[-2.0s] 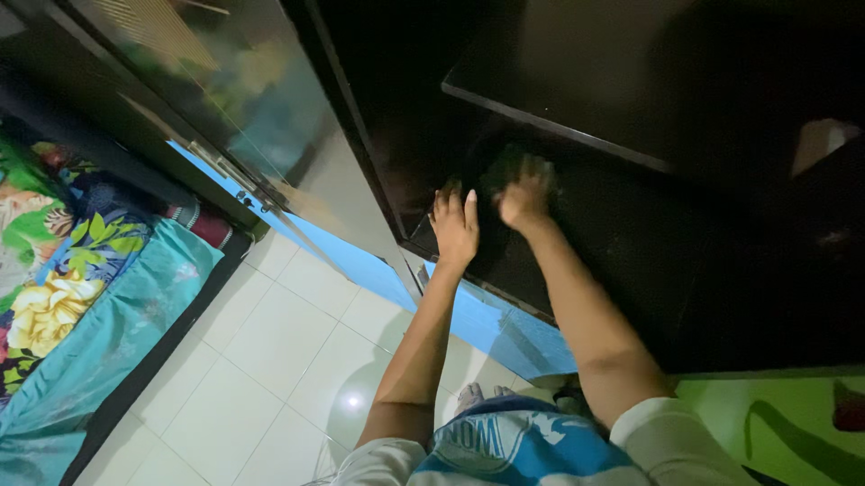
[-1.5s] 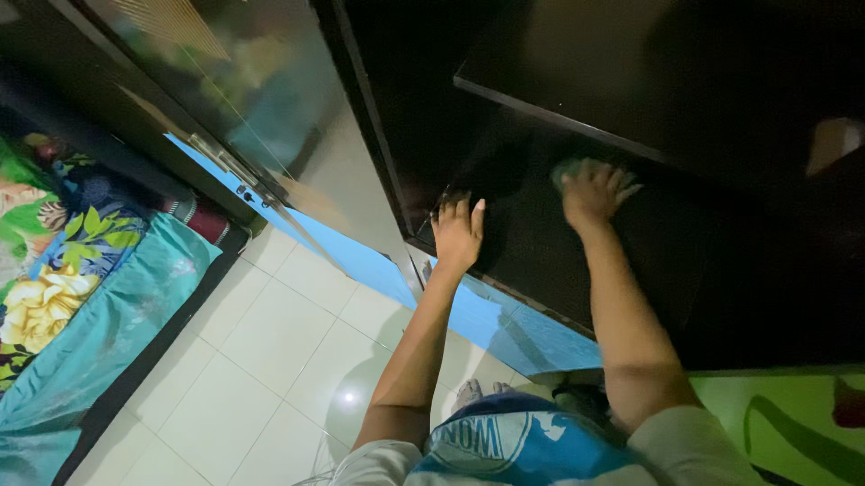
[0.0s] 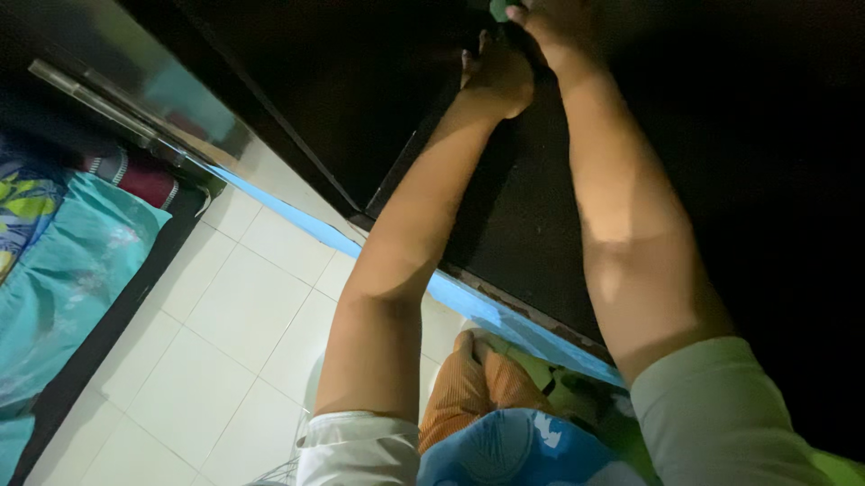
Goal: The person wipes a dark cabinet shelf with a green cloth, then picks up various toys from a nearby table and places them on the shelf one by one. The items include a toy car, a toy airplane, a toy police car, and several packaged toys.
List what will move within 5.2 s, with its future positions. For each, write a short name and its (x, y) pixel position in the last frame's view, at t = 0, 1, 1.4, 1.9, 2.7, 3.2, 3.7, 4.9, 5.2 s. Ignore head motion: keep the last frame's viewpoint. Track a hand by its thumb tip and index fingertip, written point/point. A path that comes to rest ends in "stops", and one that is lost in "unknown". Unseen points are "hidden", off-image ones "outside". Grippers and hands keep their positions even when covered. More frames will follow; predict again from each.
green cloth: (503, 9) (440, 189) (550, 195) (520, 249) (468, 224) (403, 245) (405, 233) (523, 253) (587, 281)
left hand: (517, 76)/(510, 38) (453, 260)/(450, 258) (495, 311)/(490, 263) (454, 281)/(453, 252) (424, 280)/(409, 252) (400, 277)/(403, 256) (395, 277)/(397, 252) (529, 323)/(505, 276) (588, 360)/(568, 303)
right hand: (509, 7)/(512, 11) (444, 244)/(438, 211) (526, 220)/(547, 189) (488, 286)/(507, 246) (443, 255)/(459, 225) (408, 245)/(407, 234) (399, 229)/(407, 217) (508, 293)/(520, 258) (565, 321)/(583, 285)

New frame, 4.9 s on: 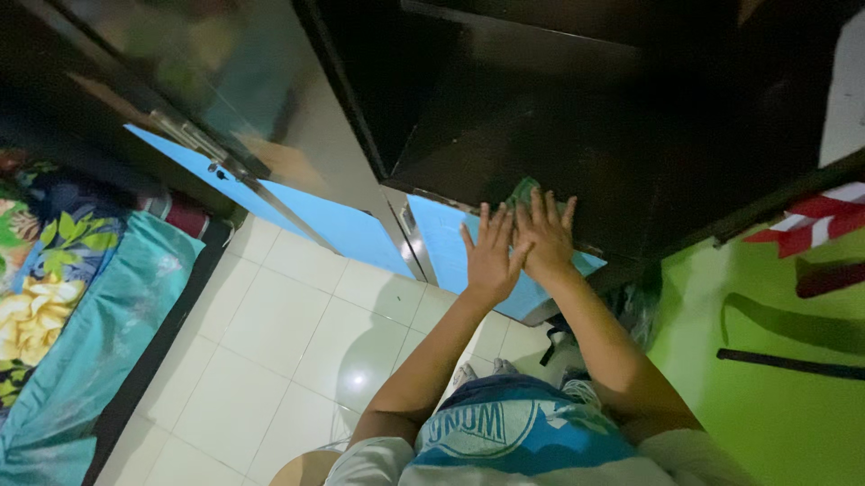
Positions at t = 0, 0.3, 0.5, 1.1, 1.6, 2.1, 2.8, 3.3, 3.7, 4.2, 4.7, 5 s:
green cloth: (524, 196) (578, 219) (573, 220) (425, 187) (470, 170) (530, 144) (396, 185) (408, 182) (416, 190) (404, 91) hidden hidden
left hand: (531, 245)/(510, 212) (580, 272)/(563, 232) (575, 272)/(557, 234) (427, 226)/(409, 207) (473, 205)/(456, 184) (503, 194)/(484, 169) (422, 217)/(399, 206) (411, 219)/(403, 213) (399, 216)/(405, 204) (400, 149)/(394, 117) outside outside
right hand: (513, 230)/(522, 202) (561, 253)/(575, 224) (555, 254)/(569, 224) (416, 221)/(417, 189) (461, 203)/(463, 172) (514, 160)/(539, 134) (400, 214)/(389, 181) (410, 220)/(392, 195) (413, 224)/(399, 205) (442, 120)/(409, 83) outside outside

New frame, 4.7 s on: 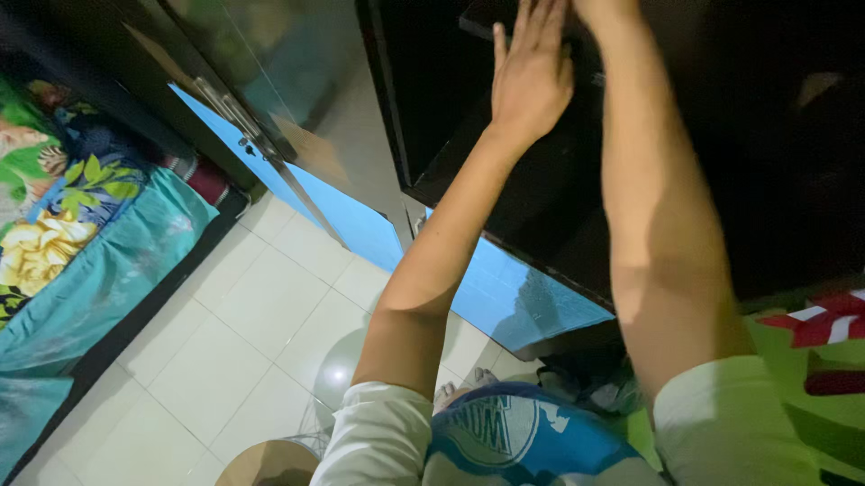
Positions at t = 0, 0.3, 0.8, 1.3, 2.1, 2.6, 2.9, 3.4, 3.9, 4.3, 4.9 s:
green cloth: hidden hidden hidden hidden (474, 118) (509, 155) (462, 167) (440, 247) (412, 324) (372, 406) outside
left hand: (564, 50)/outside (602, 39)/outside (596, 48)/(587, 17) (582, 55)/(574, 18) (495, 158)/(483, 138) (486, 198)/(470, 180) (471, 208)/(442, 189) (399, 251)/(387, 231) (401, 323)/(400, 314) (346, 400)/(339, 394) outside
right hand: (545, 8)/outside (538, 40)/(546, 22) (529, 45)/(541, 27) (495, 53)/(502, 30) (474, 115)/(465, 97) (502, 170)/(512, 157) (460, 181)/(459, 166) (445, 232)/(432, 221) (426, 279)/(411, 282) (378, 385)/(366, 377) outside

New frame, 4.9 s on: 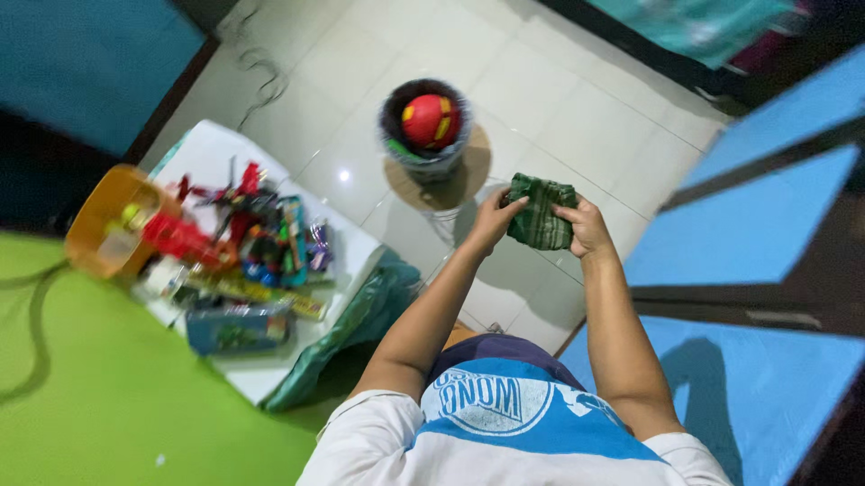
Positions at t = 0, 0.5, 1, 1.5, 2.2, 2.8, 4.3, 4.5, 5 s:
green cloth: (541, 212) (428, 180) (337, 156) (260, 146) (228, 167) (230, 159) stops
blue pencil case in plastic wrap: (239, 328) (239, 328) (239, 328) (239, 328) (239, 328) (239, 328) (239, 328) (230, 308) (235, 310)
left hand: (526, 199)/(518, 189) (385, 188)/(374, 170) (276, 163)/(260, 156) (194, 153)/(185, 156) (173, 162)/(157, 162) (183, 175)/(171, 173) (259, 277)/(237, 286) (257, 292)/(233, 312) (251, 304)/(236, 330)
right hand: (555, 205)/(552, 192) (406, 170)/(397, 159) (304, 139)/(301, 123) (226, 126)/(217, 113) (204, 148)/(210, 140) (194, 165)/(190, 159) (259, 274)/(258, 272) (258, 287)/(253, 280) (267, 300)/(252, 291)

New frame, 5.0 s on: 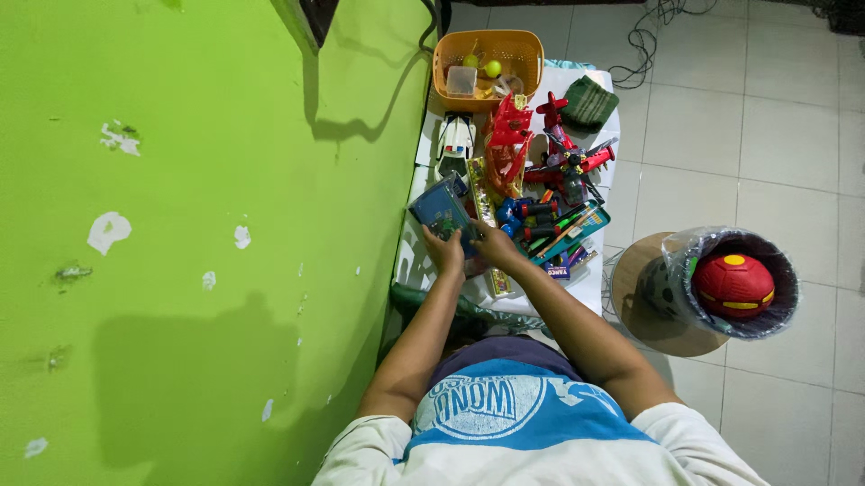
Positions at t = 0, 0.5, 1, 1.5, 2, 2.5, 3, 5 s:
blue pencil case in plastic wrap: (446, 219) (461, 200) (571, 171) outside outside outside outside hidden
left hand: (459, 229)/(421, 224) (470, 215)/(435, 207) (545, 191)/(510, 161) (696, 241)/(674, 191) outside outside outside unknown
right hand: (471, 243)/(471, 218) (484, 234)/(487, 207) (565, 220)/(583, 183) (740, 296)/(792, 254) outside outside outside unknown

